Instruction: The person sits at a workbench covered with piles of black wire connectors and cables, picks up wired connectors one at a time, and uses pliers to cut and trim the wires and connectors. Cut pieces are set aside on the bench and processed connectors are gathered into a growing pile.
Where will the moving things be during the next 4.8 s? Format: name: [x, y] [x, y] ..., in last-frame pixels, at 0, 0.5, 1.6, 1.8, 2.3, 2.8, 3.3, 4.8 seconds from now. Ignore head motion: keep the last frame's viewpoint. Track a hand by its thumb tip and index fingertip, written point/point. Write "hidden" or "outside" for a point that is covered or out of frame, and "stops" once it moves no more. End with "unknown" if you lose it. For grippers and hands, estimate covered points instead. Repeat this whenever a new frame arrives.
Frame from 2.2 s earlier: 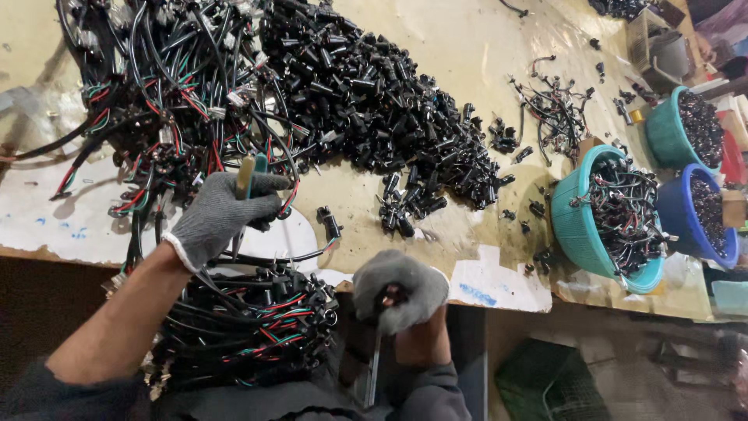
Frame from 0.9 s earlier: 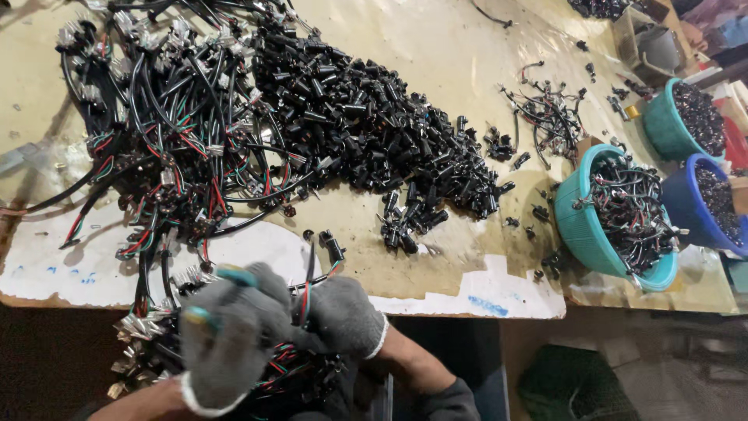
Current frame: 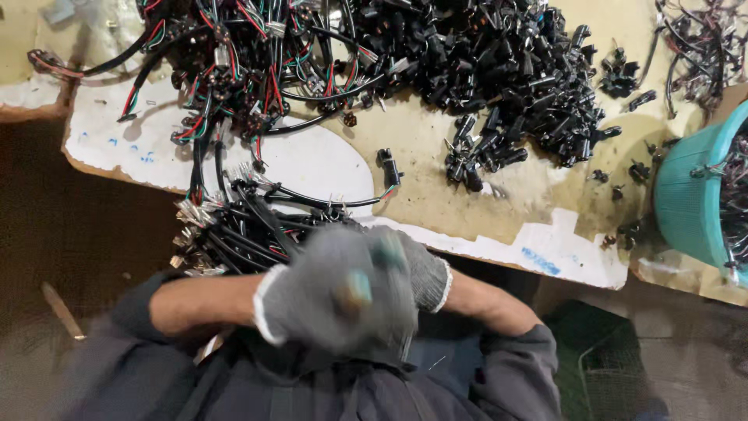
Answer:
teal and yellow handled pliers: [368, 275] [347, 95] [329, 158] [333, 155] [315, 136] [276, 90] [196, 123] [256, 132]
black cable with coloured wires: [267, 216] [293, 266] stops
black cable with coloured wires: hidden hidden [336, 120] [336, 116] [335, 123] [329, 112] [273, 84] [317, 99]
left hand: [398, 322]/[396, 299] [345, 113]/[327, 113] [320, 171]/[323, 167] [322, 175]/[325, 165] [331, 165]/[311, 152] [318, 135]/[326, 110] [269, 147]/[264, 118] [305, 157]/[306, 126]
right hand: [339, 309]/[338, 263] [426, 153]/[448, 134] [398, 145]/[426, 143] [394, 126]/[419, 117] [434, 116]/[444, 117] [370, 163]/[385, 160] [388, 158]/[412, 142] [385, 163]/[402, 163]

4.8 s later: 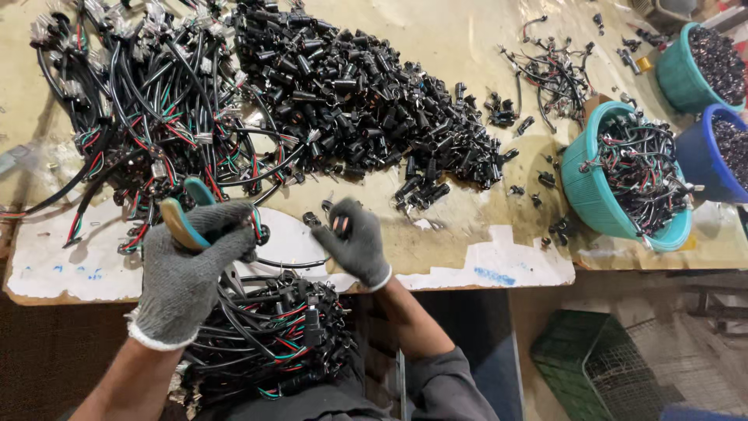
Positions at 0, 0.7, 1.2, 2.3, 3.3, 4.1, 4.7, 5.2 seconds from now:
teal and yellow handled pliers: [196, 225] [289, 252] [283, 249] [278, 168] [260, 223] [276, 255] [174, 225] [252, 124]
black cable with coloured wires: [254, 187] [286, 234] [267, 236] [255, 363] [228, 367] hidden hidden hidden
black lock barrel with key: [339, 222] [333, 272] [331, 276] [319, 339] hidden hidden hidden hidden
black cable with coloured wires: hidden hidden hidden [265, 137] [277, 180] [287, 202] [310, 229] [293, 236]
black lock barrel with key: hidden [347, 212] [347, 212] [347, 212] [387, 216] [337, 274] hidden hidden
left hand: [245, 236]/[241, 210] [318, 268]/[325, 248] [319, 271]/[327, 260] [286, 171]/[267, 172] [274, 233]/[265, 228] [317, 271]/[318, 255] [272, 233]/[279, 244] [294, 135]/[292, 152]
right hand: [322, 225]/[337, 221] [309, 311]/[318, 254] [311, 297]/[293, 248] [304, 395]/[299, 364] [370, 226]/[378, 208] [312, 305]/[324, 262] [294, 290]/[312, 274] [353, 231]/[351, 227]

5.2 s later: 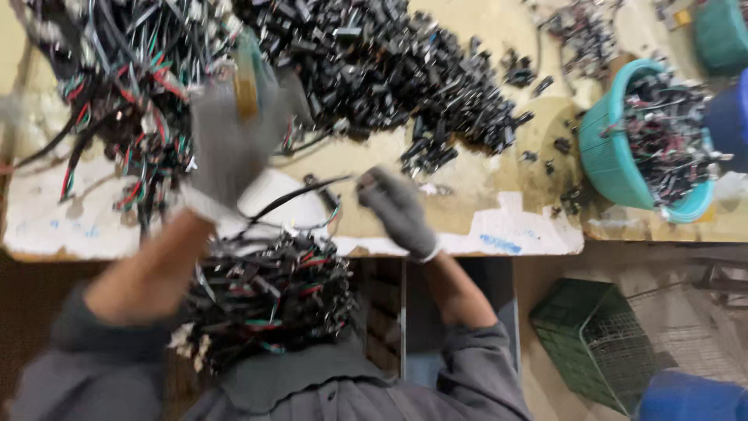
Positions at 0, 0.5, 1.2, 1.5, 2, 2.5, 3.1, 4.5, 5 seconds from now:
teal and yellow handled pliers: [248, 76] hidden hidden hidden [254, 119] stops
bundle of black cables with lock barrels: [267, 298] [267, 298] [254, 331] [259, 334] [253, 324] [249, 327] [244, 330] [463, 380] [448, 378]
left hand: [289, 80]/[288, 102] [90, 190]/[100, 195] [263, 395]/[241, 405] [259, 384]/[256, 364] [262, 352]/[267, 329] [229, 418]/[237, 398] outside outside [394, 346]/[406, 335]
right hand: [355, 192]/[352, 188] [315, 252]/[292, 220] [262, 321]/[268, 282] [256, 295]/[289, 274] [227, 270]/[263, 274] [239, 266]/[271, 271] [267, 287]/[293, 285] unknown

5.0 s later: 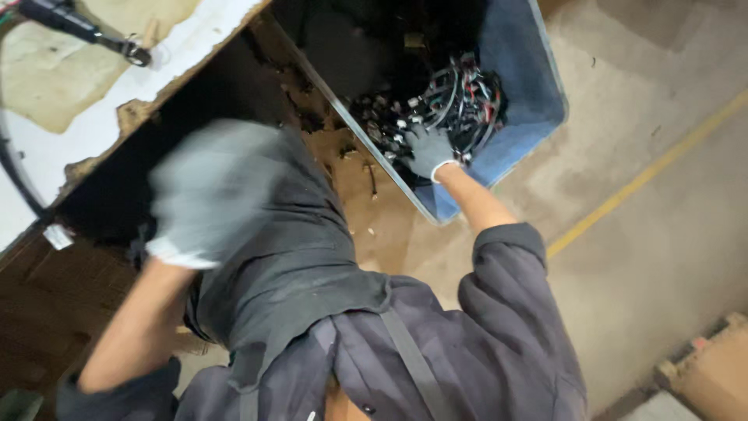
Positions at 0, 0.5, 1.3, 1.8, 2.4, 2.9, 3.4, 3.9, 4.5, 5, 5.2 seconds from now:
large blue-grey plastic bin: [432, 82] [436, 98] [433, 83] [450, 78] [356, 92] [280, 107] stops
left hand: [274, 166]/[278, 142] [72, 139]/[42, 121] [389, 117]/[395, 98] [128, 151]/[112, 138] [13, 81]/[15, 77] [136, 109]/[139, 102] [15, 51]/[28, 51] outside outside outside unknown
right hand: [399, 159]/[406, 129] [486, 149]/[516, 152] [490, 160]/[513, 162] [480, 164]/[501, 171] [300, 68]/[298, 43] [276, 71]/[278, 34] [215, 50]/[213, 16] [221, 79]/[191, 20] [5, 79]/[15, 50] outside outside

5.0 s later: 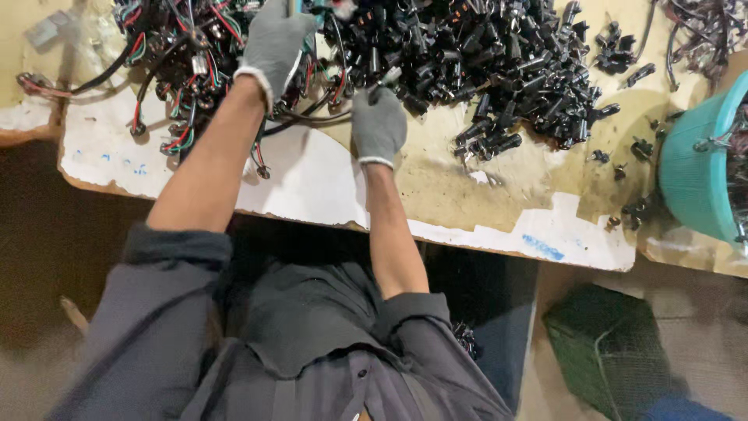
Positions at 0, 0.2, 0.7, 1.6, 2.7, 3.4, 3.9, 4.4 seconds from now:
teal and yellow handled pliers: [304, 26] [308, 21] [320, 7] [363, 201] [286, 163] [287, 72] hidden hidden
black cable with white plug: [327, 119] [350, 128] [380, 178] [331, 107] [340, 148] [350, 107] [321, 102] hidden
heap of black cables with white plugs: [205, 58] [205, 58] [205, 58] [205, 58] [205, 58] [205, 58] [205, 58] [222, 62]
left hand: [315, 8]/[308, 1] [328, 10]/[324, 8] [332, 12]/[320, 6] [358, 208]/[359, 194] [299, 180]/[288, 177] [298, 94]/[287, 85] unknown
right hand: [364, 84]/[367, 96] [410, 94]/[397, 98] [453, 134]/[433, 136] [349, 129]/[330, 133] [604, 67]/[607, 79] [344, 138]/[357, 144] [315, 120]/[342, 112] [324, 92]/[353, 83]

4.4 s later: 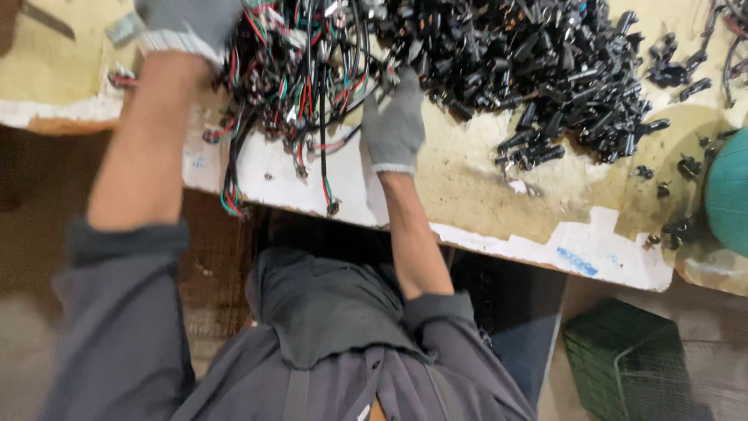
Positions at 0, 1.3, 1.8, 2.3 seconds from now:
heap of black cables with white plugs: [292, 64] [268, 20] [278, 30] [302, 51]
left hand: [238, 3]/[223, 8] [309, 86]/[300, 71] unknown
right hand: [370, 92]/[400, 84] outside outside [368, 56]/[425, 33]

